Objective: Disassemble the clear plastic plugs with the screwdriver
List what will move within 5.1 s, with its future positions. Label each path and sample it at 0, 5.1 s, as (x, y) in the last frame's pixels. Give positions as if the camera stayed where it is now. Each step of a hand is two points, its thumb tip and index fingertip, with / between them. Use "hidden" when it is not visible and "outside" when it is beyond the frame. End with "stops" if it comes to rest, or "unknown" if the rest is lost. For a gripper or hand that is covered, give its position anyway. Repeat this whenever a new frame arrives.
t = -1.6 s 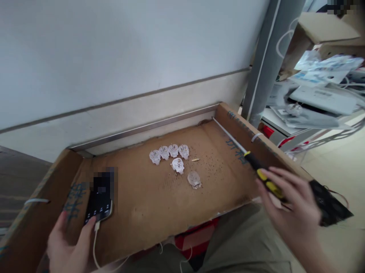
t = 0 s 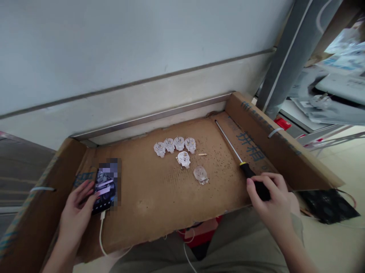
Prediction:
left hand: (97, 190)/(88, 181) (104, 194)/(95, 180)
right hand: (249, 181)/(252, 181) (208, 182)/(203, 179)

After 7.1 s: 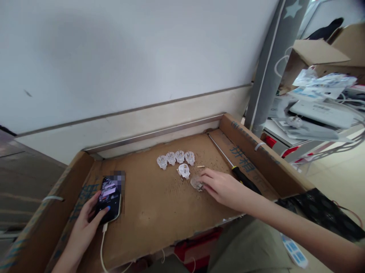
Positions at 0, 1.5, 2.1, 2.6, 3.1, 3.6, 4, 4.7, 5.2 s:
small metal pin: (201, 167) (208, 175) (206, 176) (195, 171) (191, 171) (190, 168) stops
left hand: (109, 203)/(102, 191) (109, 203)/(102, 191) (200, 192)/(198, 179) (192, 179)/(196, 174) (189, 174)/(190, 172) (187, 173)/(189, 168) (188, 173)/(190, 172) (187, 172)/(188, 170) (183, 170)/(183, 164)
right hand: (204, 187)/(201, 186) (213, 179)/(209, 177) (211, 180)/(207, 178) (202, 172)/(198, 167) (193, 172)/(191, 165) (195, 172)/(192, 170) (196, 172)/(192, 172) (195, 173)/(192, 172) (196, 170)/(193, 169)

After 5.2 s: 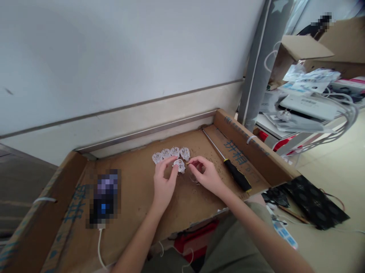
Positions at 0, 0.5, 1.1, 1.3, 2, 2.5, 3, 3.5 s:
clear plastic plug: (194, 177) (194, 177) (194, 177) (196, 177) (190, 171) stops
small metal pin: (187, 164) (186, 166) (194, 159) (195, 158) hidden hidden hidden hidden
left hand: (178, 166)/(178, 160) (183, 168)/(182, 169) (177, 166)/(178, 161) (199, 187)/(193, 171) (191, 180)/(190, 165) (190, 178)/(189, 163) (191, 180)/(190, 163) (194, 179)/(193, 162)
right hand: (191, 166)/(188, 165) (190, 169)/(187, 168) (195, 162)/(192, 154) (198, 159)/(196, 157) (194, 167)/(192, 166) (195, 167)/(193, 165) (195, 167)/(193, 166) (193, 167)/(191, 162)

